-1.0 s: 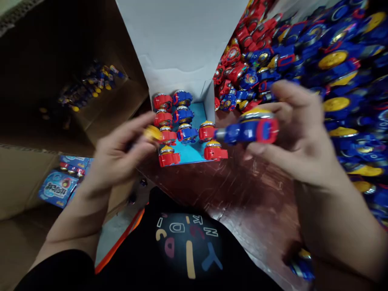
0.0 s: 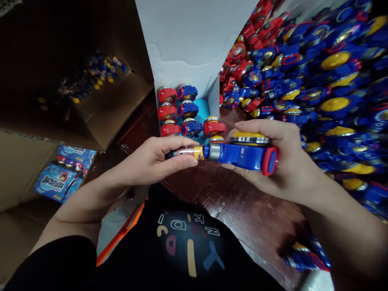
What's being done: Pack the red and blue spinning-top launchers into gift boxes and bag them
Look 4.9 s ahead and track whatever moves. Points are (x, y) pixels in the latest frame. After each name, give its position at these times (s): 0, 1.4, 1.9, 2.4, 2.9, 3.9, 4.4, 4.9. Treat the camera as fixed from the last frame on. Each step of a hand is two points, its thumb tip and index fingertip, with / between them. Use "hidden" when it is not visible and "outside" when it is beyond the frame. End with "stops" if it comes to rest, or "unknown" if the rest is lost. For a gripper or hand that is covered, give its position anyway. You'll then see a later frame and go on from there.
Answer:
blue spinning-top launcher: (246, 154) (193, 150) (198, 150) stops
blue spinning-top launcher: hidden hidden (270, 145) (269, 138) (242, 144) (240, 114) (244, 105) (227, 86)
small candy tube with yellow cap: hidden hidden hidden hidden (196, 137) (198, 128) (200, 117) hidden
left hand: (202, 162)/(205, 154) (161, 138)/(169, 114) (136, 65)/(129, 61) (146, 67)/(138, 56) (202, 149)/(205, 139) (205, 125)/(197, 143) (204, 128)/(209, 110) (193, 91)/(196, 86)
right hand: (224, 171)/(233, 125) (192, 154)/(192, 145) (268, 155)/(277, 137) (262, 145)/(258, 135) (225, 154)/(220, 133) (241, 128)/(259, 84) (244, 121)/(255, 80) (232, 91)/(230, 73)

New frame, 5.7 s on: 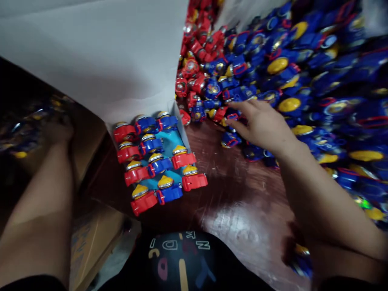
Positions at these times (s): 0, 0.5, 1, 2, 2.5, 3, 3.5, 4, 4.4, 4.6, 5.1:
blue spinning-top launcher: (169, 192) (169, 192) (169, 192) (169, 192) (169, 192) (169, 192) (169, 192) (169, 192) (180, 207) stops
blue spinning-top launcher: (166, 122) (166, 122) (166, 122) (166, 122) (166, 122) (166, 122) (166, 122) (166, 122) (183, 141) (191, 149) hidden
blue spinning-top launcher: (238, 118) (245, 145) (199, 187) (201, 186) (227, 131) (198, 130) (173, 141) (174, 141) (188, 161) (194, 167) hidden
small candy tube with yellow cap: hidden hidden (157, 186) (159, 185) (165, 172) (175, 144) hidden hidden hidden hidden hidden
blue gift box of launchers: (156, 158) (156, 158) (156, 158) (156, 158) (156, 158) (156, 158) (156, 158) (159, 158) (170, 174) (171, 180) (186, 224)
right hand: (223, 125)/(224, 106) (239, 158)/(239, 136) (185, 199)/(218, 191) (196, 224)/(194, 154) (224, 165)/(239, 101) (204, 142)/(202, 118) (181, 148)/(171, 138) (236, 161)/(202, 135) (237, 190)/(203, 164) (244, 211)/(216, 166) (258, 287)/(232, 234)

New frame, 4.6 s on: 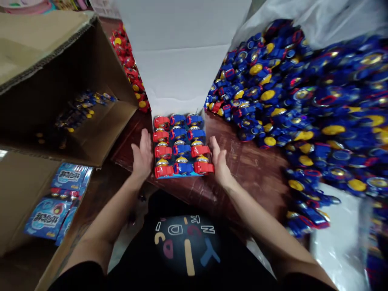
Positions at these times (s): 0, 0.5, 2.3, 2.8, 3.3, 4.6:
blue gift box of launchers: (180, 144) (190, 159) (201, 154) stops
clear plastic bag: hidden hidden (340, 243) hidden outside (205, 242)
left hand: (128, 147)/(144, 129) (155, 140)/(148, 145) unknown
right hand: (230, 153)/(213, 137) (229, 166)/(221, 164) outside unknown

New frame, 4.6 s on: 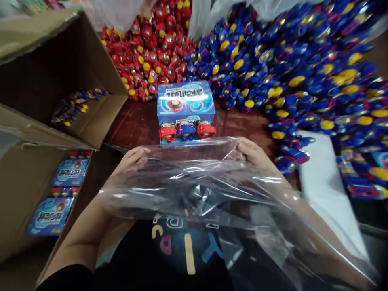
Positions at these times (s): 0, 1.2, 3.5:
blue gift box of launchers: (186, 113) (186, 113) (231, 115)
clear plastic bag: (197, 182) (198, 202) (238, 117)
left hand: (145, 150)/(149, 153) (157, 181)/(164, 182) (202, 85)/(213, 85)
right hand: (236, 144)/(236, 151) (252, 206)/(240, 203) (280, 65)/(264, 76)

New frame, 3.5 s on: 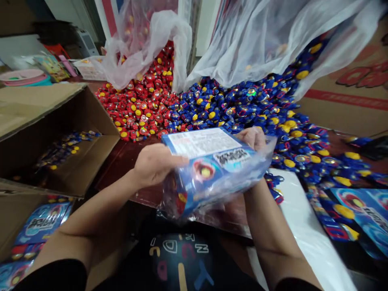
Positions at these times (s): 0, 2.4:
blue gift box of launchers: (209, 168) (199, 153)
clear plastic bag: (212, 178) (191, 148)
left hand: (178, 162)/(187, 160) (126, 127)/(128, 134)
right hand: (237, 136)/(229, 137) (324, 149)/(326, 163)

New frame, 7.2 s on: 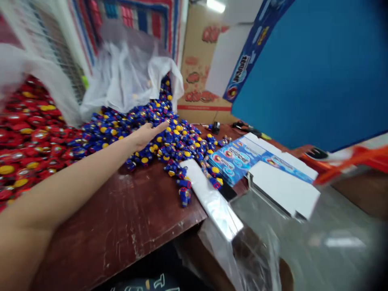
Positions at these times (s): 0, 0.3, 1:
blue and white folding box blank: hidden (190, 84) outside

